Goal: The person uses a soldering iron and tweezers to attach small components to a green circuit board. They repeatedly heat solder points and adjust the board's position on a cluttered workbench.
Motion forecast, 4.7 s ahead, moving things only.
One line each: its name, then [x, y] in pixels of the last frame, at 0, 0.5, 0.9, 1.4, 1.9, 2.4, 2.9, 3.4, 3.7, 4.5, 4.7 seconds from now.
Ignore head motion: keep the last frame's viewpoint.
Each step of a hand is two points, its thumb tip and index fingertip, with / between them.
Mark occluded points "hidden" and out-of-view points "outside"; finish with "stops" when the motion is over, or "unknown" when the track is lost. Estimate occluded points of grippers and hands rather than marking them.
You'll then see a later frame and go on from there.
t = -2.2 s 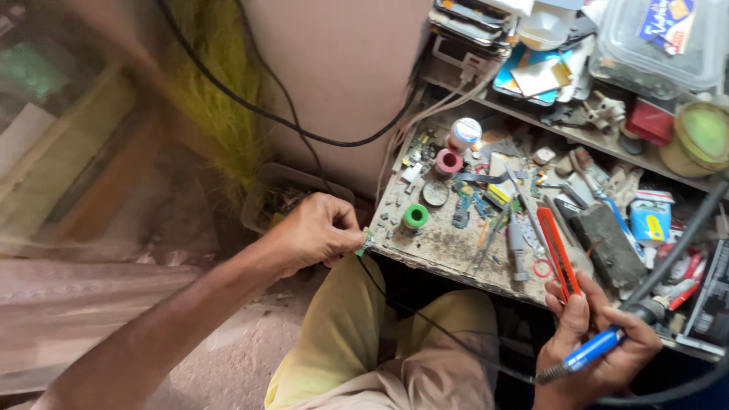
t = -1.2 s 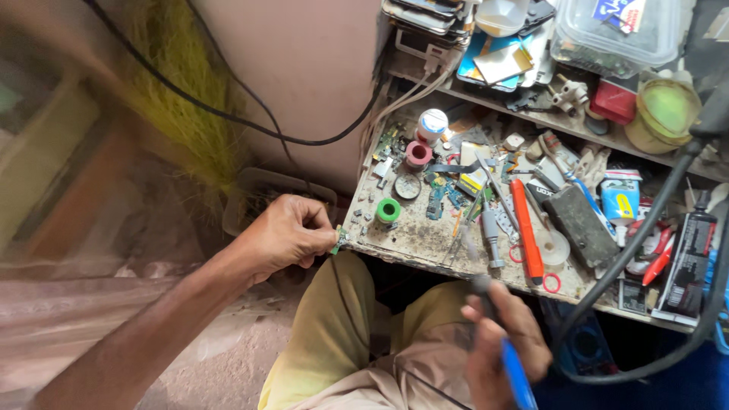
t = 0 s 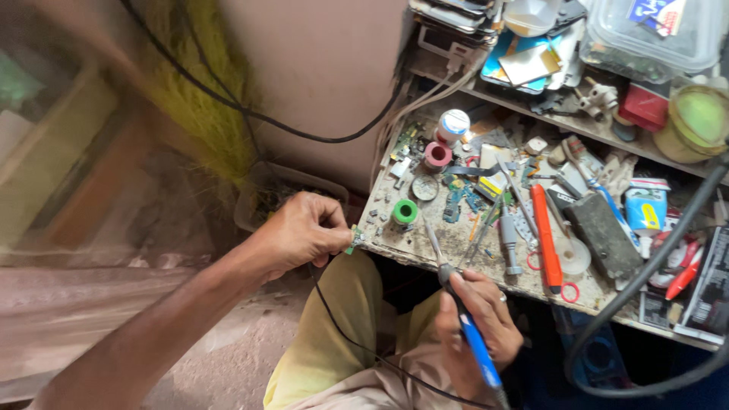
blue-handled soldering iron: [460, 309] [419, 316] [417, 312] [416, 313] [427, 306] [424, 303] [424, 298] [423, 298] [424, 297] [425, 299] [439, 300]
right hand: [444, 292]/[452, 275] [408, 308]/[408, 287] [405, 306]/[405, 286] [405, 306]/[403, 288] [416, 298]/[414, 278] [413, 295]/[413, 274] [418, 291]/[417, 269] [415, 290]/[414, 270] [418, 291]/[418, 270] [418, 295]/[415, 275] [426, 293]/[424, 273]

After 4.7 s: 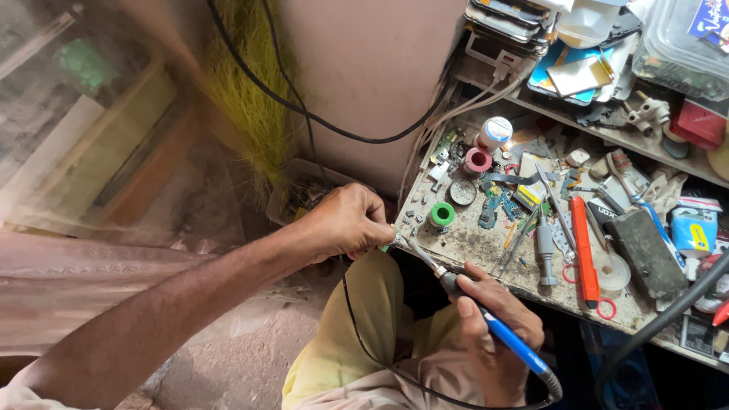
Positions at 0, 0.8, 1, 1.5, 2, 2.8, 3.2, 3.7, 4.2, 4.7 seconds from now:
blue-handled soldering iron: [474, 305] [457, 308] [457, 308] [464, 312] [462, 312] [502, 305] [496, 301] [503, 305] [483, 325] [457, 317]
right hand: [461, 297]/[460, 277] [447, 299]/[446, 278] [448, 299]/[446, 278] [456, 300]/[454, 283] [455, 300]/[451, 283] [487, 291]/[492, 284] [484, 287]/[494, 270] [491, 292]/[501, 275] [475, 314]/[479, 296] [446, 308]/[447, 288]

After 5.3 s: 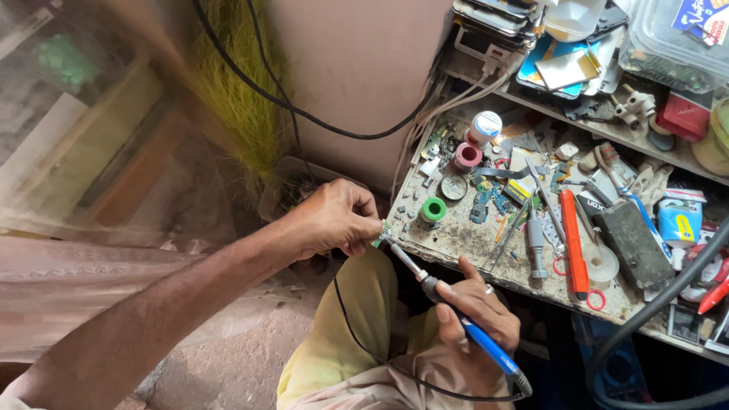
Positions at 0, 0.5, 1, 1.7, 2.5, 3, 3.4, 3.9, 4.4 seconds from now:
small green circuit board: [382, 233] [382, 233] [383, 235] [383, 236] [429, 242] [460, 246] stops
blue-handled soldering iron: [452, 311] [455, 312] [458, 306] [462, 308] [639, 307] [655, 314] [617, 300] [577, 255] [582, 247]
orange utility knife: [574, 244] [574, 244] [574, 244] [574, 244] [574, 244] [610, 239] [537, 247] [510, 220] [509, 219]
left hand: [380, 228]/[372, 231] [383, 227]/[371, 232] [382, 230]/[370, 233] [384, 231]/[369, 233] [435, 246]/[426, 247] [436, 223]/[426, 221] [458, 227]/[463, 171] [463, 210]/[455, 131] [460, 208]/[450, 128]
right hand: [440, 303]/[440, 283] [442, 302]/[442, 283] [446, 294]/[444, 272] [448, 295]/[449, 275] [590, 286]/[614, 275] [614, 287]/[634, 283] [563, 281]/[588, 270] [528, 243]/[546, 227] [527, 240]/[548, 226]

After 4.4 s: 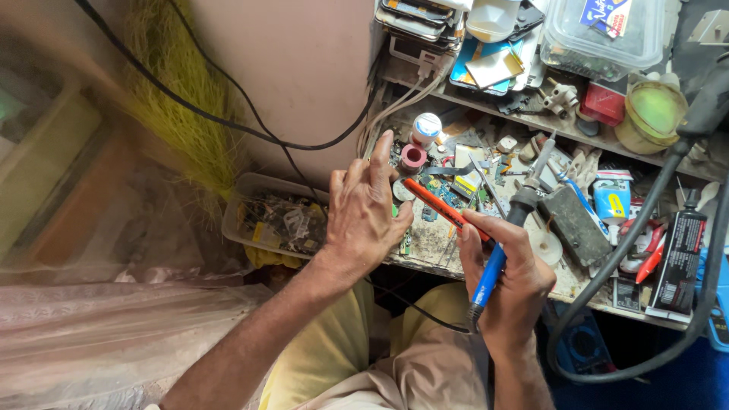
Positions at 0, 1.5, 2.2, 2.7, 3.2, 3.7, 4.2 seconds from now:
small green circuit board: [406, 244] [406, 244] [406, 244] [407, 238] [370, 241] [336, 244] [336, 245]
blue-handled soldering iron: [509, 231] [594, 316] [578, 319] [581, 322] [584, 325] [508, 310] [469, 278]
orange utility knife: [447, 212] [504, 269] [492, 275] [497, 278] [499, 280] [427, 273] [397, 262]
left hand: [406, 206]/[383, 132] [397, 232]/[392, 188] [409, 253]/[390, 246] [408, 249]/[401, 242] [374, 257]/[369, 255] [331, 247]/[335, 235] [330, 245]/[335, 242]
right hand: [462, 230]/[478, 215] [545, 302]/[569, 301] [530, 310]/[557, 302] [534, 312]/[561, 306] [538, 316]/[565, 309] [464, 308]/[488, 292] [429, 290]/[447, 272]

